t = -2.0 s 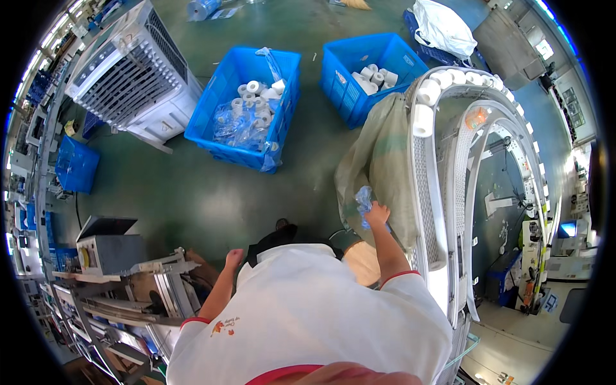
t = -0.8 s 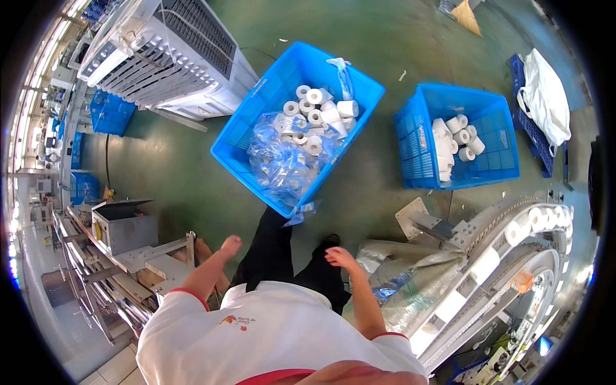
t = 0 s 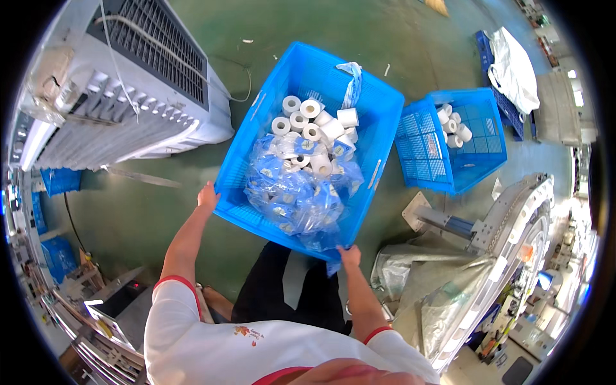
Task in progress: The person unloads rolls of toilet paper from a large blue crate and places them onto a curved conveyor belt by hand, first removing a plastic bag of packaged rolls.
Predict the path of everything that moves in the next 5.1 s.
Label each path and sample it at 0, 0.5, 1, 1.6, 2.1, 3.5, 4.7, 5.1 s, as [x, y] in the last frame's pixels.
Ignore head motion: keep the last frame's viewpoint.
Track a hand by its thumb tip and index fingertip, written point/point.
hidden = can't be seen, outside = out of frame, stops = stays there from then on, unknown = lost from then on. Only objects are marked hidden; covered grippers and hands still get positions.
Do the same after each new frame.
large blue plastic crate: [310, 149] [315, 182] [339, 191] [438, 151] [501, 123] [491, 122] stops
bundle of empty blue plastic wrappers: [298, 191] [298, 191] [298, 191] [298, 191] [298, 191] [433, 140] [466, 118] outside
left hand: [218, 196]/[210, 186] [217, 211]/[206, 206] [205, 246]/[188, 247] [246, 216]/[222, 216] [421, 96]/[405, 89] [494, 146]/[491, 142] [527, 116]/[524, 108] [492, 31]/[477, 17]
right hand: [338, 247]/[348, 249] [384, 255]/[390, 254] [414, 273]/[416, 271] [466, 287]/[467, 284] [511, 239]/[511, 240] [516, 176]/[514, 170] [531, 107]/[541, 101] [490, 151]/[487, 150]

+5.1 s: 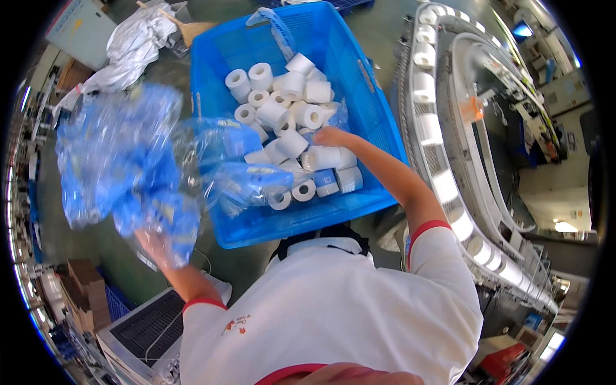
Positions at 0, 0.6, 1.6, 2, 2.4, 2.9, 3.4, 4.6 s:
bundle of empty blue plastic wrappers: [144, 168] [170, 225] [485, 288] [436, 280] [384, 233] hidden hidden hidden
gray-green woven sack: [393, 236] [393, 236] [393, 236] [391, 229] [416, 242] [429, 236] stops
blue printed toilet roll packaging sleeve: [324, 180] [324, 180] [324, 180] [324, 180] [324, 180] [324, 180] [314, 167] [315, 167]
left hand: [171, 188]/[162, 176] [181, 220]/[171, 213] [425, 247]/[435, 243] [371, 233]/[369, 229] [384, 261]/[388, 262] [399, 190]/[400, 180] [325, 188]/[313, 183] [303, 203]/[309, 195]
right hand: [317, 144]/[316, 143] [324, 137]/[325, 133] [459, 265]/[460, 263] [419, 262]/[426, 262] [396, 249]/[404, 243] [403, 245]/[407, 238] [409, 277]/[410, 276] [356, 128]/[323, 135]

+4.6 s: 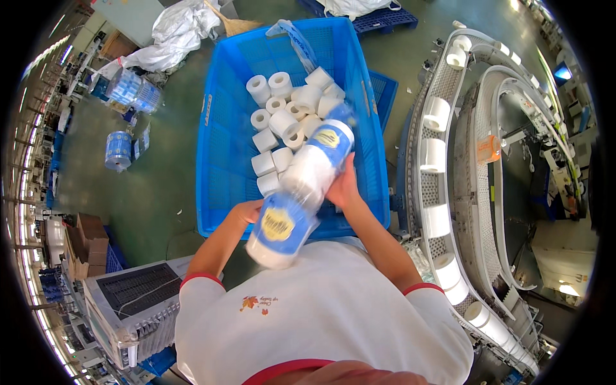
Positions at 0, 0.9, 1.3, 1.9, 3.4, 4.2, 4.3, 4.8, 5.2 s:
blue printed toilet roll packaging sleeve: [303, 183] [304, 193] [304, 207] [316, 203] [309, 193] [282, 191] [291, 178] [304, 171] [309, 167]
white toilet paper roll: [329, 141] [311, 182] [312, 185] [422, 204] hidden hidden hidden hidden hidden
white toilet paper roll: [308, 175] [301, 231] [297, 230] [299, 229] [351, 171] hidden hidden hidden hidden
white toilet paper roll: [277, 234] [268, 268] [265, 265] [266, 262] [265, 262] [292, 207] [303, 201] [317, 199] [326, 196]
left hand: [278, 213]/[291, 207] [305, 171]/[294, 147] [287, 163]/[297, 160] [310, 172]/[320, 173] [271, 210]/[281, 219] [247, 159]/[263, 155] [251, 161]/[259, 155] [292, 178]/[295, 165] [301, 180]/[299, 165]
right hand: [348, 153]/[316, 153] [331, 168]/[332, 150] [336, 171]/[332, 161] [450, 206]/[444, 195] [372, 163]/[376, 168] [300, 194]/[294, 187] [308, 190]/[310, 164] [331, 176]/[330, 164] [347, 168]/[337, 163]

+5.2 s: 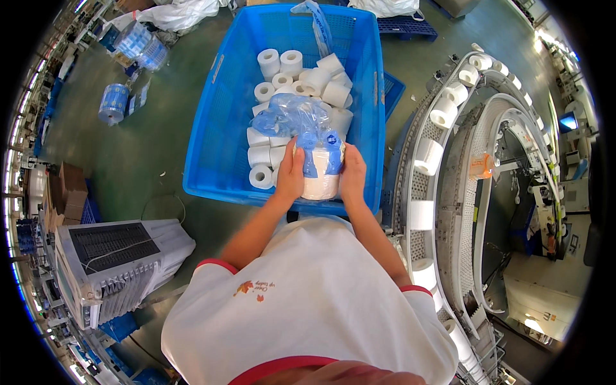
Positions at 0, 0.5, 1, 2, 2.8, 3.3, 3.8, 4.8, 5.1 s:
blue printed toilet roll packaging sleeve: [310, 140] [296, 137] [277, 140] [340, 170] [283, 149] [388, 223] [396, 337] hidden hidden
white toilet paper roll: [321, 171] [321, 176] [322, 196] [379, 215] [421, 265] hidden hidden hidden hidden
left hand: [299, 150]/[300, 136] [298, 150]/[305, 138] [315, 161]/[321, 163] [361, 203]/[362, 205] [312, 170]/[311, 164] [371, 277]/[379, 275] [397, 274]/[394, 279] [278, 133]/[273, 123] [283, 150]/[278, 126]
right hand: [347, 147]/[338, 142] [359, 139]/[349, 148] [339, 158]/[351, 139] [408, 211]/[402, 190] [423, 241]/[430, 246] [423, 268]/[425, 226] [406, 316]/[407, 304] [366, 279]/[363, 277] [353, 302]/[350, 300]

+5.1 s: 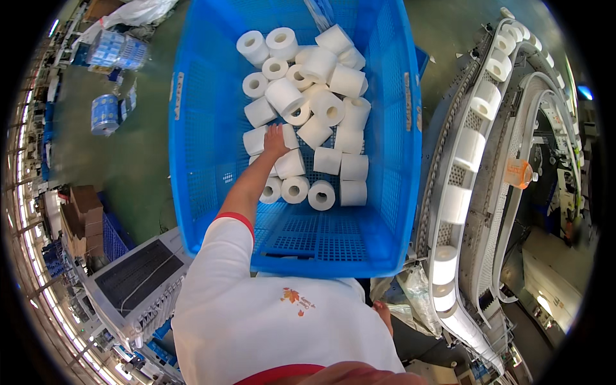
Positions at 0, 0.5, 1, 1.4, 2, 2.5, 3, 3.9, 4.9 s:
white toilet paper roll: [290, 164] [293, 165] [311, 167] [342, 232] [402, 297] [379, 281] [315, 189] [299, 163] [299, 163]
white toilet paper roll: [284, 95] [284, 95] [284, 95] [284, 95] [284, 95] [284, 95] [284, 95] [311, 90] [452, 245]
left hand: [289, 150]/[279, 123] [290, 173]/[303, 168] [288, 173]/[296, 155] [316, 216]/[337, 176] [350, 258]/[366, 250] [343, 265]/[361, 269] [308, 193]/[308, 179] [286, 80]/[311, 87] [393, 215]/[400, 205]
right hand: [376, 304]/[373, 302] [375, 289]/[374, 287] [378, 299]/[376, 296] [393, 285]/[413, 259] [374, 337]/[391, 310] [368, 286]/[429, 236] [372, 245]/[399, 217] [375, 246]/[388, 230] [458, 255]/[470, 244]

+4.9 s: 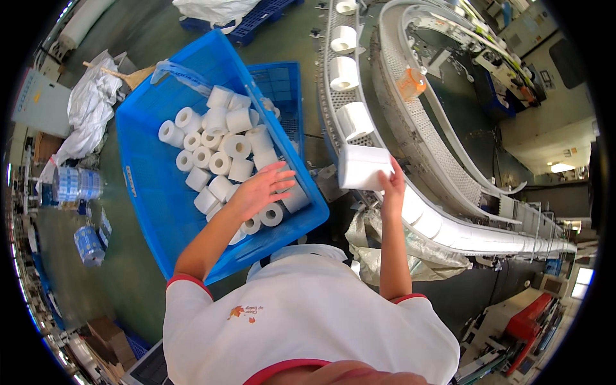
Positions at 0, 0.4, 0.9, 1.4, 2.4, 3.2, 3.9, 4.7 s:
white toilet paper roll: [365, 167] [386, 159] [379, 165] hidden hidden hidden hidden hidden
white toilet paper roll: [239, 120] [239, 120] [239, 120] [244, 123] [314, 168] [375, 154] hidden hidden
white toilet paper roll: [217, 121] [217, 121] [217, 121] [217, 121] [217, 121] [217, 121] [214, 125] [283, 153]
left hand: [271, 169]/[286, 164] [266, 174]/[275, 168] [241, 169]/[244, 169] [248, 127]/[239, 127] [268, 185]/[279, 184] [238, 171]/[225, 162] [214, 134]/[215, 134] [258, 178]/[265, 167]
right hand: [381, 172]/[390, 158] [387, 165]/[405, 159] [385, 179]/[392, 174] [403, 220]/[415, 213] [347, 165]/[341, 147] [370, 135]/[364, 133] [400, 211]/[396, 201] [318, 149]/[320, 134]

